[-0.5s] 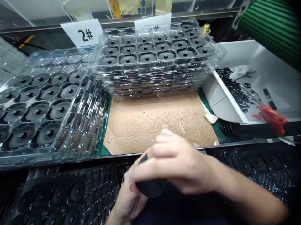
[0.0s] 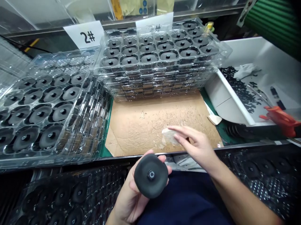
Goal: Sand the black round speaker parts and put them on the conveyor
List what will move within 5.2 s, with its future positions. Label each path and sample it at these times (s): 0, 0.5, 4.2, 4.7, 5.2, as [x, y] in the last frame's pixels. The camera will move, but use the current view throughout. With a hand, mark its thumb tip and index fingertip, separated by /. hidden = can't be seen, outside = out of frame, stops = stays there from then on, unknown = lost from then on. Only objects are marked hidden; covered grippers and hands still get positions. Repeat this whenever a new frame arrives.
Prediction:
black round speaker part: [151, 176] [151, 164] [165, 153] [169, 152] [159, 153]
white wedge-shaped sanding sponge: [170, 136] [139, 182] [167, 131] stops
left hand: [135, 182]/[152, 154] [144, 172]/[147, 151] [172, 166]/[140, 139] [175, 165]/[150, 143] [166, 161]/[140, 130]
right hand: [175, 140]/[165, 133] [160, 177]/[142, 180] unknown

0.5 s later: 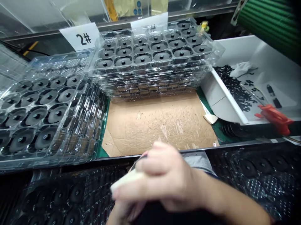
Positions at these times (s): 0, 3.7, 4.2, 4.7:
black round speaker part: [143, 164] [156, 153] [160, 152] [151, 153]
white wedge-shaped sanding sponge: [126, 181] [162, 131] stops
left hand: [135, 172]/[141, 151] [164, 165]/[130, 139] [167, 164]/[138, 143] [158, 161]/[132, 131]

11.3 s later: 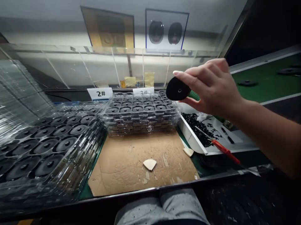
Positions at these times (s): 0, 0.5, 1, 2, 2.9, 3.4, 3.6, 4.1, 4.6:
black round speaker part: [178, 89] [173, 140] [162, 166] [126, 172] [128, 180] [135, 186] [135, 182] [136, 172] [126, 174]
white wedge-shaped sanding sponge: [150, 164] [150, 164] [150, 164] [144, 170] [125, 162] [133, 169] [129, 174] [149, 170] [126, 156]
right hand: [179, 98]/[176, 72] [177, 147]/[172, 131] [162, 175]/[161, 156] [147, 168]/[142, 166] [131, 176]/[123, 166] [141, 169]/[130, 171] [139, 171]/[128, 173] [153, 170]/[146, 165] [133, 164]/[127, 159]

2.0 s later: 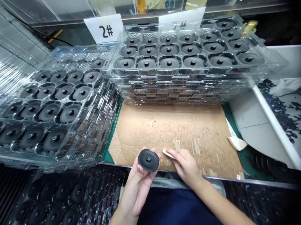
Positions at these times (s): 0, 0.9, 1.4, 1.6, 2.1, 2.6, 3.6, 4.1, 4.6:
black round speaker part: [148, 161] [158, 204] [171, 218] [170, 207] [169, 184] [152, 183] [162, 199] [153, 211] hidden
white wedge-shaped sanding sponge: [169, 154] [155, 187] [177, 224] outside [180, 164] [155, 169] outside [150, 203] [141, 179]
left hand: [139, 161]/[146, 149] [161, 213]/[158, 171] outside/[163, 180] unknown
right hand: [174, 154]/[167, 149] outside/[154, 204] outside outside [186, 167]/[177, 158] [173, 196]/[157, 176] outside/[174, 221] outside/[143, 217] [167, 193]/[147, 187]

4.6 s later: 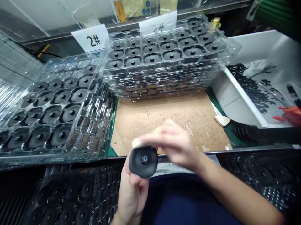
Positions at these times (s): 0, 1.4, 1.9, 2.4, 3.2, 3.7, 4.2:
black round speaker part: hidden [146, 169] [160, 166] [160, 160] hidden hidden [159, 176]
white wedge-shaped sanding sponge: [137, 143] [134, 155] [192, 145] [169, 145] [160, 187] [163, 163] [154, 147]
right hand: [156, 149]/[142, 147] [158, 153]/[138, 157] [193, 148]/[184, 136] [182, 165]/[172, 142] [165, 194]/[146, 179] [175, 186]/[157, 174] [168, 155]/[152, 148]

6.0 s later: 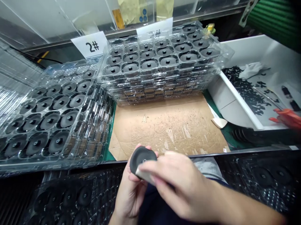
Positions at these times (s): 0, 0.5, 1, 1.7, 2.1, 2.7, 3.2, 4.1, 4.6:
black round speaker part: [142, 162] [152, 170] [151, 164] [149, 157] [155, 157] [163, 164] [149, 155] [144, 156] [151, 146]
white wedge-shaped sanding sponge: [145, 175] [154, 157] [152, 135] [149, 169] [170, 153] [147, 150] [160, 152] [140, 162] [162, 141]
left hand: [140, 165]/[142, 147] [149, 170]/[151, 148] unknown
right hand: [147, 177]/[134, 168] [169, 171]/[151, 166] [161, 144]/[148, 140] [156, 174]/[140, 166] [177, 159]/[163, 151] [169, 153]/[150, 154] [170, 154]/[161, 141] [153, 174]/[137, 166] [168, 149]/[154, 143]

